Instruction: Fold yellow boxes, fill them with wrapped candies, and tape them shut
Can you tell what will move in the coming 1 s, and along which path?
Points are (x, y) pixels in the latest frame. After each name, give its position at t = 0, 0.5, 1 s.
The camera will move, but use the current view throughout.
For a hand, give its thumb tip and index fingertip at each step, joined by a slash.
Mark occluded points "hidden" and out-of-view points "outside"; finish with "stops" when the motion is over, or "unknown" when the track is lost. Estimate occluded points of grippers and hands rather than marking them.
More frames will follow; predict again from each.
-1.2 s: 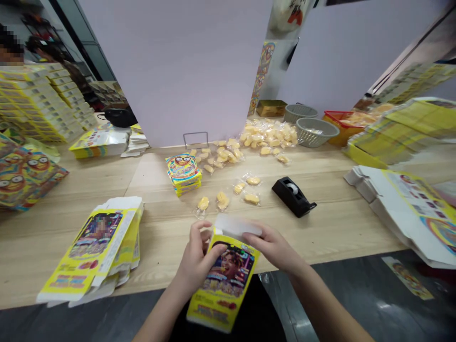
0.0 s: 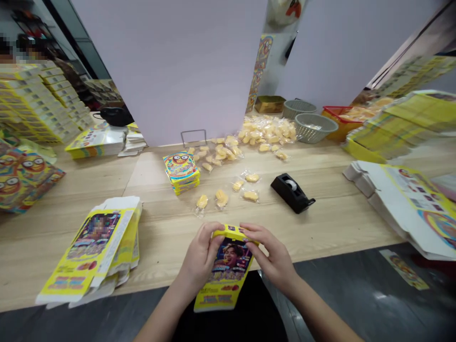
yellow printed candy box: (225, 268) (235, 228) (235, 227)
right hand: (250, 246)/(242, 238) (302, 204)/(319, 189) (306, 197)/(307, 199)

